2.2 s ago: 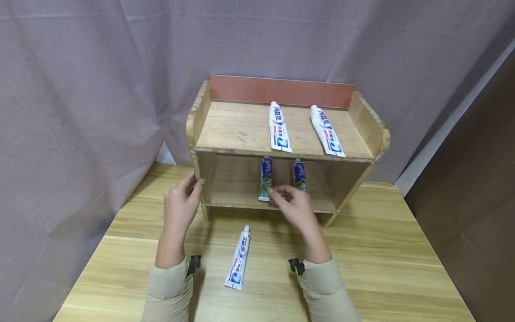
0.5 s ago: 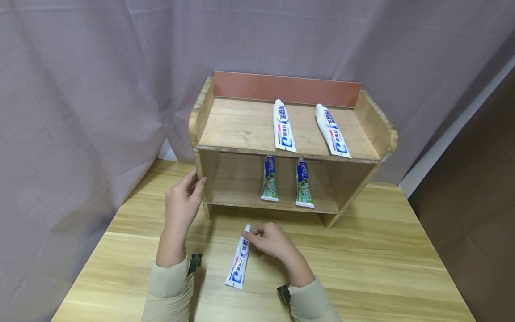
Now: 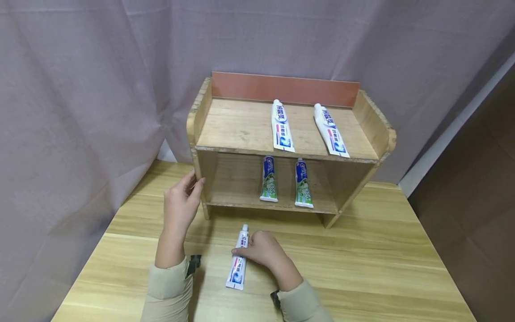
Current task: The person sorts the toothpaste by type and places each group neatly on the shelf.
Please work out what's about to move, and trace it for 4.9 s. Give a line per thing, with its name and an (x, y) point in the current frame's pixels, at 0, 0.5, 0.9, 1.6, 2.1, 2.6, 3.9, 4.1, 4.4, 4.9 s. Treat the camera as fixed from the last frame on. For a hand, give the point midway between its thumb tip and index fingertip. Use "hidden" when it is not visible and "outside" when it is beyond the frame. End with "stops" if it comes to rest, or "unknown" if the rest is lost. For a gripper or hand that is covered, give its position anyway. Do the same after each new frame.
white toothpaste tube: (239, 258) (242, 258) (245, 259) (246, 261) (246, 256) (249, 245) (251, 229) (250, 226) (252, 220) (252, 214)
right hand: (253, 250) (252, 254) (252, 256) (253, 257) (255, 252) (258, 243) (260, 226) (260, 223) (260, 219) (261, 212)

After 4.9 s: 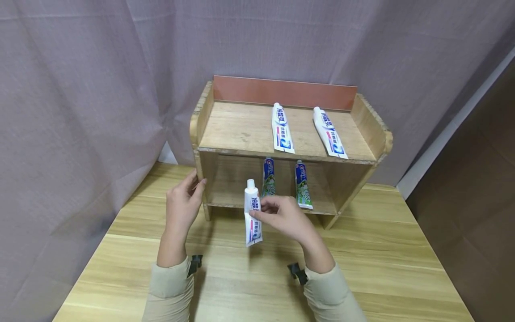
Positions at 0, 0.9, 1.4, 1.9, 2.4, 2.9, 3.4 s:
white toothpaste tube: (253, 214) (251, 199) (250, 190) (247, 182) (245, 179) (241, 171) (241, 153)
right hand: (262, 212) (260, 198) (259, 189) (257, 181) (254, 178) (250, 170) (249, 153)

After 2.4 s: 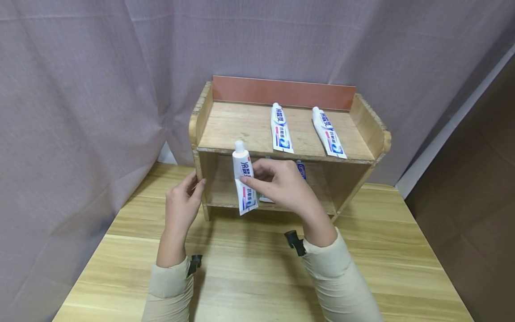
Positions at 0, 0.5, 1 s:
white toothpaste tube: (244, 179) (241, 171) (240, 153)
right hand: (253, 178) (249, 170) (249, 153)

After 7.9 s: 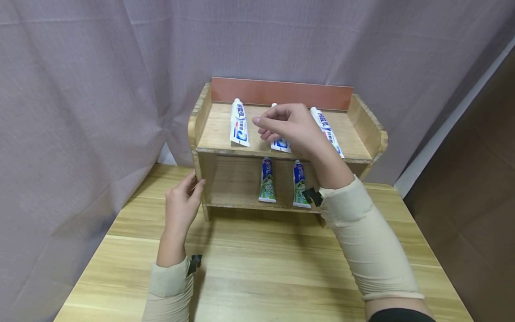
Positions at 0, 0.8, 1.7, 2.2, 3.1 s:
right hand: (265, 123) (283, 137) (303, 178) (309, 205) (303, 213)

